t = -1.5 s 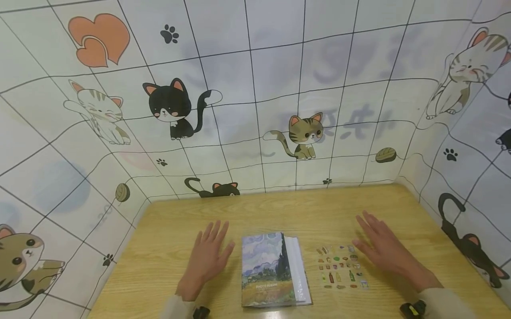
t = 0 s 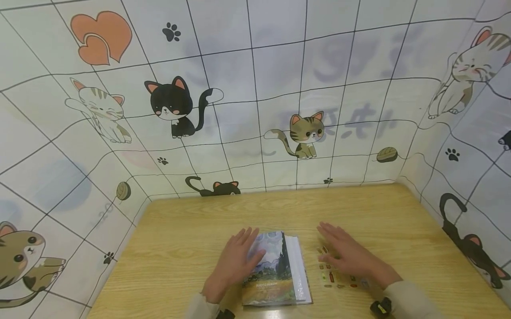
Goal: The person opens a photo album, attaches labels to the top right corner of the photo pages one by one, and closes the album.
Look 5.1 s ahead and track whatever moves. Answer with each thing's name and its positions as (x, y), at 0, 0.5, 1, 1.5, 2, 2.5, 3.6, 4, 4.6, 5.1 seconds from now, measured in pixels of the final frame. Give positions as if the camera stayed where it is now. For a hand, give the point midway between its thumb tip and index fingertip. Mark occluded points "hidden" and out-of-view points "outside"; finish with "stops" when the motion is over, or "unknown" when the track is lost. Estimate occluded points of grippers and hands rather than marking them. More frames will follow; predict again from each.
left hand: (263, 240) (273, 244) (283, 249) (288, 253) (293, 254) (300, 254) (296, 252) (292, 251) (285, 247) (279, 243)
right hand: (322, 241) (311, 246) (300, 256) stops

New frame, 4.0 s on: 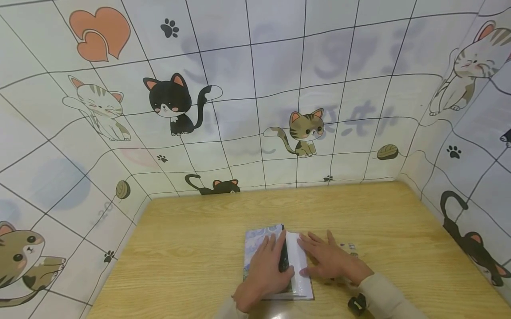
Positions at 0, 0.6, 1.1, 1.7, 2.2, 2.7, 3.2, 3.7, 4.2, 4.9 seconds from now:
photo album with landscape painting cover: (277, 263) (277, 263) (277, 263) (276, 264) (276, 264) (275, 263) (268, 263) (264, 263) (258, 263) (253, 264)
left hand: (292, 249) (285, 245) (279, 242) (270, 238) (264, 236) (248, 234) (232, 234) (219, 234) (209, 236) (200, 241)

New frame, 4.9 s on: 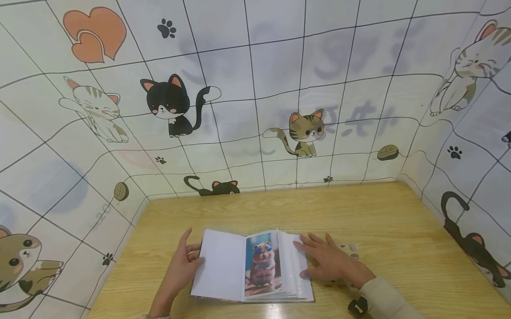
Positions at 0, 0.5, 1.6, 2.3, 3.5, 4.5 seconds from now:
clear sticker sheet: (344, 262) (344, 262) (344, 262) (342, 266) (338, 263) (330, 258)
left hand: (199, 244) (199, 248) (200, 248) (202, 247) (290, 241) (313, 236)
right hand: (301, 257) (306, 255) (330, 251) (331, 251) (330, 247) (321, 248)

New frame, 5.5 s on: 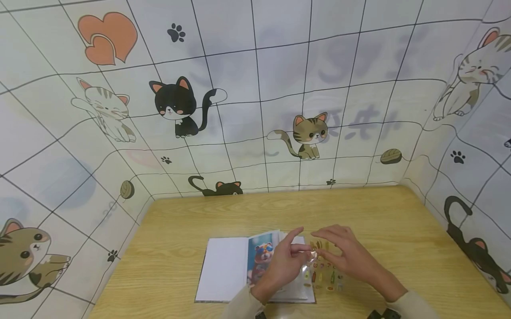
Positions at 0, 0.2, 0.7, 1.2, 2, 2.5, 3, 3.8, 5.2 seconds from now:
clear sticker sheet: (323, 266) (323, 267) (321, 270) (320, 271) (320, 271) (320, 271) (322, 271) (331, 273) (336, 275)
left hand: (310, 240) (311, 241) (312, 243) (312, 243) (312, 243) (309, 242) (310, 242) (314, 247) (320, 251)

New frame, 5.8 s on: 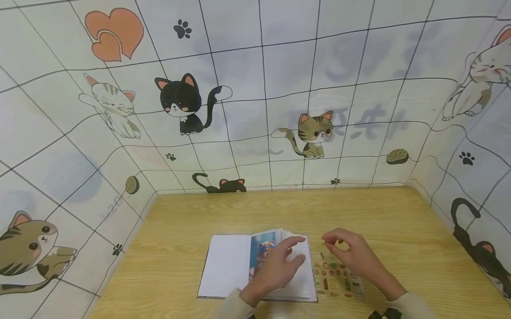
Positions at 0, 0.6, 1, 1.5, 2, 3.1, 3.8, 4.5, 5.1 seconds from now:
small sticker label: (323, 244) (317, 242) (308, 239) (295, 236) (284, 236) (280, 238) stops
left hand: (309, 246) (284, 251) (287, 260) (290, 265) stops
right hand: (327, 243) (320, 242) (312, 240) (301, 234) (290, 233) (286, 237) stops

